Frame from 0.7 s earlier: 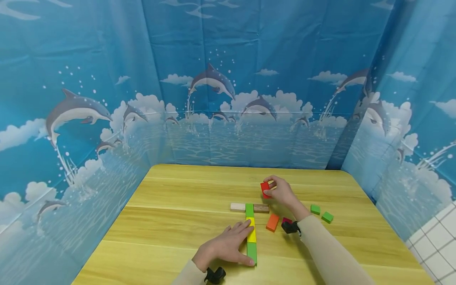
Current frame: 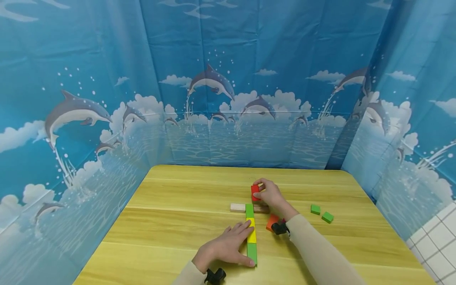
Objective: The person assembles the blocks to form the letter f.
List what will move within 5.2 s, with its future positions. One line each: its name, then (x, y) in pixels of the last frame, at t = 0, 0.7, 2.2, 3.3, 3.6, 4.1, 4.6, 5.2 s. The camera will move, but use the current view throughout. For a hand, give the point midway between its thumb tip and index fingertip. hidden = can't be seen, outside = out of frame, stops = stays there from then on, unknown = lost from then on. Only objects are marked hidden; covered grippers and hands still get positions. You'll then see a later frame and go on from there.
right hand: (261, 189) (255, 192) (255, 196) (266, 198) (271, 207) (276, 218) stops

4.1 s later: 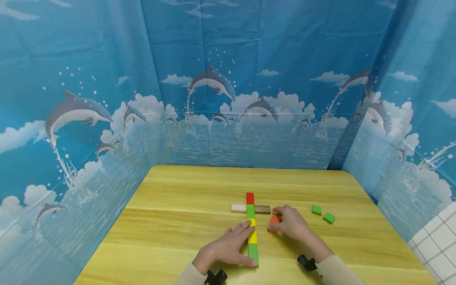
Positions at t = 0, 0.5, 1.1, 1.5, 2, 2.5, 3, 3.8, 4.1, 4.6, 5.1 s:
orange rectangular block: (274, 222) (273, 223) (272, 223) (271, 219) (270, 210) (268, 201) (265, 191) (260, 181) (257, 179) (253, 182) (253, 183)
right hand: (277, 219) (277, 221) (275, 220) (275, 216) (275, 207) (272, 199) (268, 190) (264, 179) (262, 177) (258, 179) (258, 182)

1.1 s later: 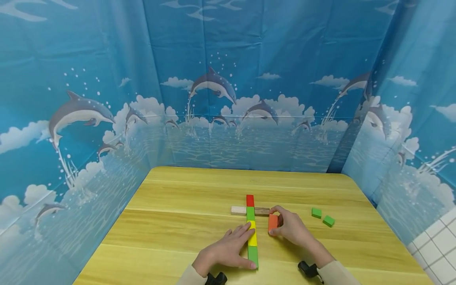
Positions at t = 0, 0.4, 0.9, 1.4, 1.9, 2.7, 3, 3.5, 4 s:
orange rectangular block: (273, 224) (272, 220) (271, 211) (269, 203) (265, 192) (261, 182) (257, 181) (253, 183) (254, 185)
right hand: (275, 222) (275, 218) (275, 209) (272, 201) (269, 192) (264, 181) (263, 179) (258, 181) (259, 183)

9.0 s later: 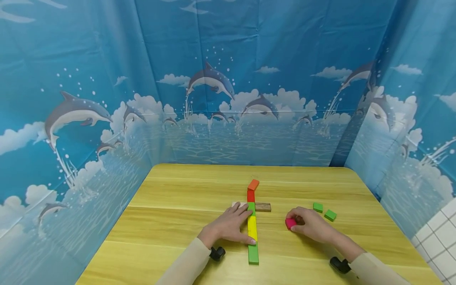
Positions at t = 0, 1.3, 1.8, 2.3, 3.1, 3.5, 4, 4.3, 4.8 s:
magenta square block: (291, 223) (283, 202) (276, 190) (272, 183) (265, 176) (264, 177) (261, 179) stops
right hand: (294, 223) (287, 202) (281, 191) (277, 184) (269, 177) (269, 178) stops

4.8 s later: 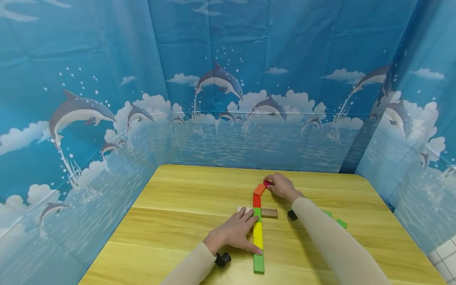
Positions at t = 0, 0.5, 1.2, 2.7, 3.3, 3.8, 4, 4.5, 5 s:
right hand: (273, 184) (276, 181) (293, 186) (334, 217) (335, 219) (336, 220) (335, 220) (334, 217) (331, 210)

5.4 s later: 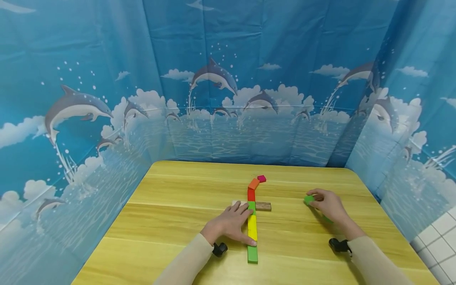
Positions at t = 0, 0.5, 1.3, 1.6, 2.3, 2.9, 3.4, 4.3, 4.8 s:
green square block: (309, 199) (301, 196) (287, 189) (281, 186) (273, 180) (271, 178) stops
right hand: (314, 198) (307, 195) (293, 187) (288, 184) (279, 178) (278, 175) (278, 173) (277, 176) (283, 172)

